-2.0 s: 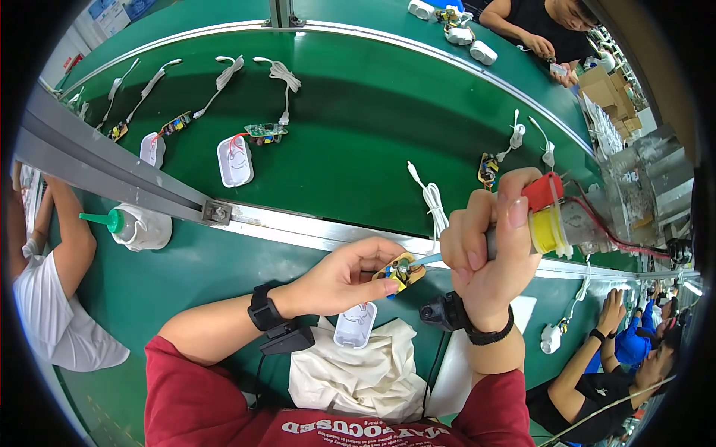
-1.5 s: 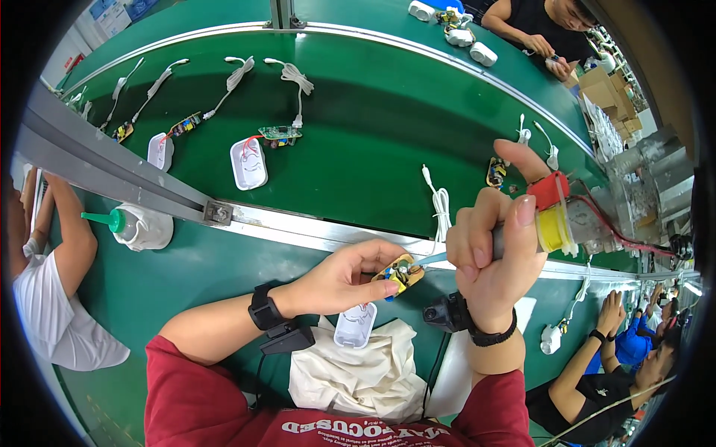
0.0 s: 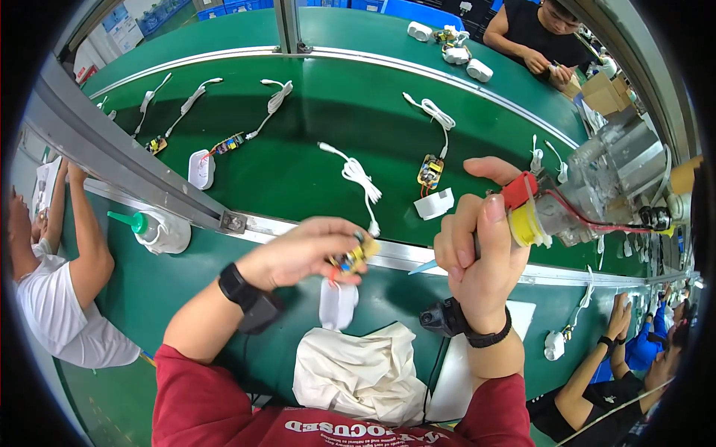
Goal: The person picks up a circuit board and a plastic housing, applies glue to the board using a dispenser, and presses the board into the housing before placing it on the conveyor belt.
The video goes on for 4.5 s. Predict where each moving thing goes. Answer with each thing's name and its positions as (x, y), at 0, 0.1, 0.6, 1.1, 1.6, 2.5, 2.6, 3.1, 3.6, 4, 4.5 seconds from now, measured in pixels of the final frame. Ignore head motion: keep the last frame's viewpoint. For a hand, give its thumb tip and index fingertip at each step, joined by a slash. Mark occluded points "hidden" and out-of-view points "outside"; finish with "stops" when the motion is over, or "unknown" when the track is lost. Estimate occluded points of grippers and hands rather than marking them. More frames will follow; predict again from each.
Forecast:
glue dispenser with blue nozzle: (528, 221) (526, 220) (536, 237) (546, 246) (554, 241) (549, 242) (548, 242) (521, 234) (539, 239) (528, 222) (492, 206)
circuit board with white housing and cable: (354, 257) (376, 272) (399, 282) (406, 288) (405, 290) (391, 293) (387, 294) (412, 171) (435, 179) stops
circuit board with white housing and cable: (227, 144) (227, 144) (227, 144) (227, 144) (227, 144) (227, 144) (227, 144) (227, 144) (348, 176) (409, 265) (398, 239)
left hand: (356, 240)/(368, 239) (375, 264)/(387, 258) (398, 296)/(411, 266) (403, 303)/(421, 271) (402, 305)/(418, 272) (390, 308)/(406, 274) (388, 311)/(406, 281) (417, 183)/(411, 149) (344, 174)/(337, 166) (400, 271)/(405, 255) (397, 270)/(407, 245)
right hand: (496, 193)/(468, 165) (496, 189)/(468, 162) (509, 210)/(486, 200) (512, 222)/(504, 224) (523, 214)/(507, 219) (531, 217)/(487, 174) (530, 220)/(485, 174) (484, 205)/(455, 178) (515, 213)/(485, 189) (504, 196)/(479, 178) (475, 186)/(460, 184)

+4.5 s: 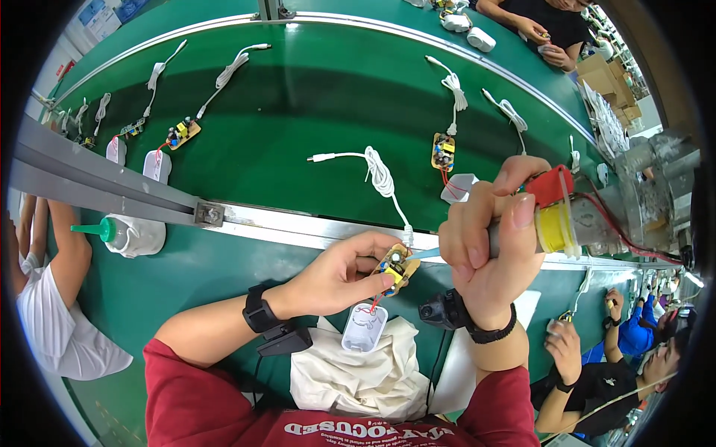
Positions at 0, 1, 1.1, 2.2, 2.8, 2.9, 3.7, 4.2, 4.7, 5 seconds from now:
glue dispenser with blue nozzle: (554, 227) (526, 237) (528, 236) (593, 237) (650, 323) (652, 325) (632, 296) (578, 251) (552, 255) (542, 254)
circuit board with white housing and cable: (396, 268) (390, 272) (393, 271) (422, 276) (451, 130) (444, 138) stops
circuit board with white housing and cable: (182, 133) (182, 133) (182, 133) (182, 133) (182, 133) (182, 133) (400, 337) (406, 292) (390, 292) (389, 289)
left hand: (391, 281)/(404, 246) (388, 286)/(406, 249) (390, 285)/(407, 249) (411, 288)/(429, 253) (439, 152)/(440, 102) (350, 121)/(336, 61) (382, 293)/(388, 271) (394, 293)/(403, 258) (385, 298)/(398, 261) (385, 298)/(400, 261)
right hand: (535, 194)/(500, 181) (498, 200)/(478, 206) (500, 198)/(481, 205) (578, 202)/(531, 140) (654, 304)/(613, 220) (657, 304)/(624, 226) (626, 263)/(584, 205) (555, 215)/(512, 177) (524, 226)/(494, 208) (508, 221)/(486, 212)

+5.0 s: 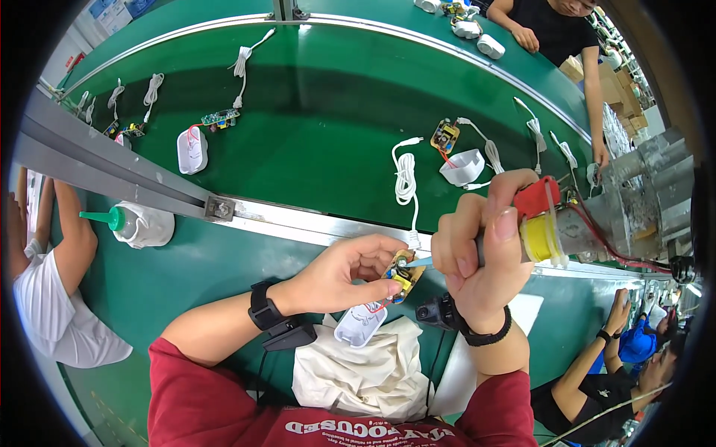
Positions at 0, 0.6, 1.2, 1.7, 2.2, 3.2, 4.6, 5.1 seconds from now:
glue dispenser with blue nozzle: (541, 237) (554, 238) (562, 226) (561, 220) (586, 228) (622, 285) (544, 240) (545, 238)
circuit board with white housing and cable: (403, 275) (414, 278) (418, 273) (419, 271) (431, 272) (452, 165) stops
circuit board with white housing and cable: (220, 118) (220, 118) (220, 118) (220, 118) (220, 118) (336, 124) (405, 278) (405, 277)
left hand: (396, 289)/(410, 254) (405, 289)/(420, 256) (408, 287)/(421, 254) (408, 286)/(421, 252) (422, 287)/(435, 251) (327, 141)/(319, 124) (396, 291)/(415, 255) (396, 292)/(412, 256)
right hand: (510, 205)/(492, 202) (521, 211)/(503, 204) (537, 198)/(516, 192) (534, 185)/(516, 192) (573, 196)/(531, 148) (614, 260)/(576, 211) (519, 206)/(495, 207) (501, 211)/(497, 196)

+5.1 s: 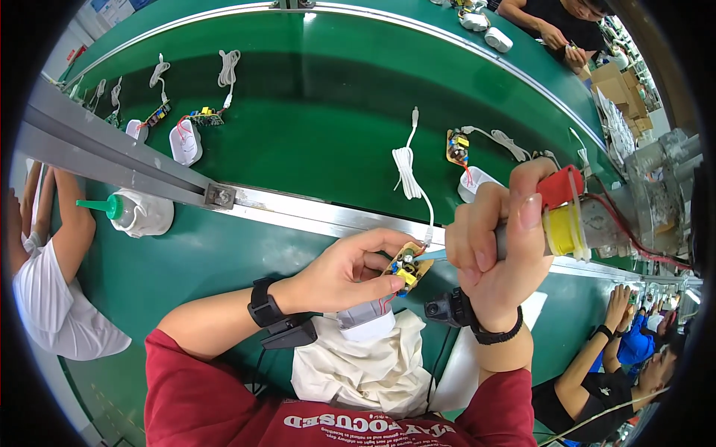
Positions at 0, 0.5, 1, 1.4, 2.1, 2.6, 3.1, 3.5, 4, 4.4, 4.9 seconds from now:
glue dispenser with blue nozzle: (565, 229) (558, 227) (567, 231) (619, 262) (652, 287) (653, 292) (635, 268) (600, 240) (568, 232) stops
circuit board with white housing and cable: (408, 268) (404, 269) (404, 273) (423, 279) (489, 142) stops
circuit board with white housing and cable: (206, 116) (206, 116) (206, 116) (206, 116) (271, 119) (358, 261) (418, 293) (416, 275) (410, 273) stops
left hand: (398, 284)/(416, 247) (394, 284)/(414, 249) (395, 289)/(414, 250) (419, 295)/(439, 248) (262, 120)/(263, 74) (345, 182)/(342, 199) (419, 292)/(426, 272) (410, 287)/(428, 256) (402, 283)/(422, 251) stops
right hand: (519, 197)/(512, 181) (535, 184)/(510, 196) (536, 185)/(501, 150) (600, 225)/(554, 163) (654, 261)/(609, 202) (652, 265)/(615, 214) (626, 230)/(584, 187) (576, 204)/(538, 173) (532, 203)/(515, 198) unknown

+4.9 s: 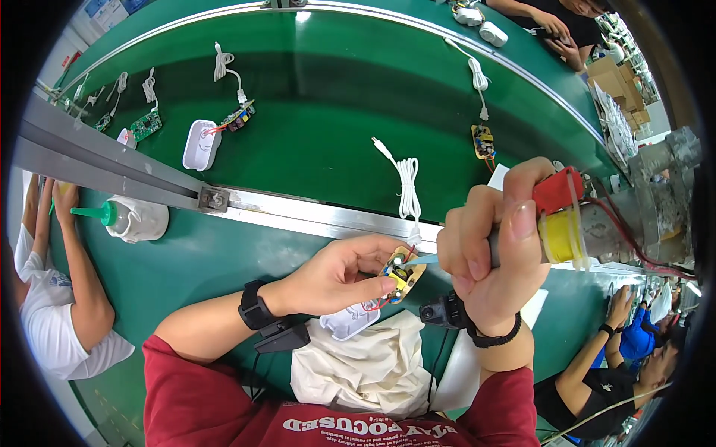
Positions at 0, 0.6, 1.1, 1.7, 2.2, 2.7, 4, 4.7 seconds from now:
glue dispenser with blue nozzle: (562, 235) (574, 235) (652, 333) hidden hidden hidden hidden hidden
circuit board with white housing and cable: (402, 274) (403, 276) (433, 211) (573, 301) (648, 364) stops
left hand: (393, 287)/(413, 253) (393, 289)/(415, 254) (450, 250)/(469, 193) unknown
right hand: (526, 189)/(506, 196) (550, 192)/(507, 155) (653, 323)/(631, 232) unknown

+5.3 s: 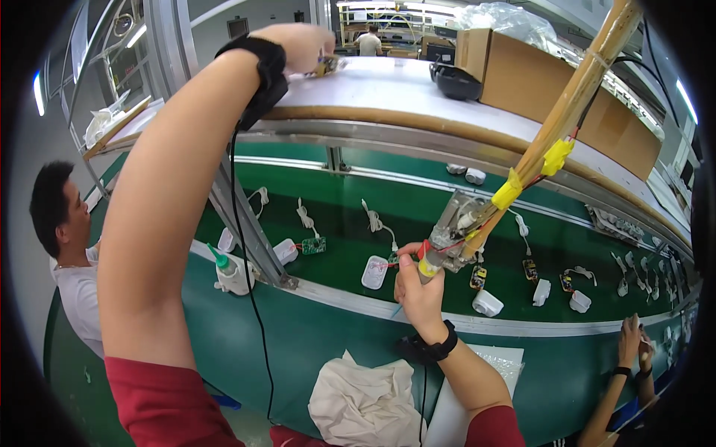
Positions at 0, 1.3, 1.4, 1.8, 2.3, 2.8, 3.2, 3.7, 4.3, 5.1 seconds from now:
glue dispenser with blue nozzle: (428, 266) (409, 242) (410, 242) (415, 237) (402, 237) (401, 242) (404, 245) (397, 241) (413, 240) (413, 239)
circuit board with white housing and cable: (394, 258) (394, 258) (394, 258) (394, 258) (394, 258) (394, 258) (394, 258) (394, 258) (394, 258) (368, 225)
circuit board with white housing and cable: (324, 66) (374, 248) (372, 249) (386, 270) (381, 269) (377, 268) (377, 269) (377, 266) (385, 253) (391, 235)
left hand: (301, 64)/(326, 53) (375, 243)/(380, 249) (370, 241)/(378, 250) (380, 266)/(391, 270) (381, 283)/(389, 275) (380, 285)/(388, 277) (382, 288)/(390, 279) (382, 286)/(390, 278) (397, 272)/(406, 261) (375, 242)/(374, 235)
right hand: (403, 257)/(402, 256) (395, 235)/(392, 233) (396, 234)/(393, 233) (403, 228)/(400, 226) (395, 229)/(395, 231) (397, 234)/(393, 238) (399, 234)/(394, 239) (393, 235)/(387, 238) (404, 231)/(402, 224) (400, 232)/(400, 227)

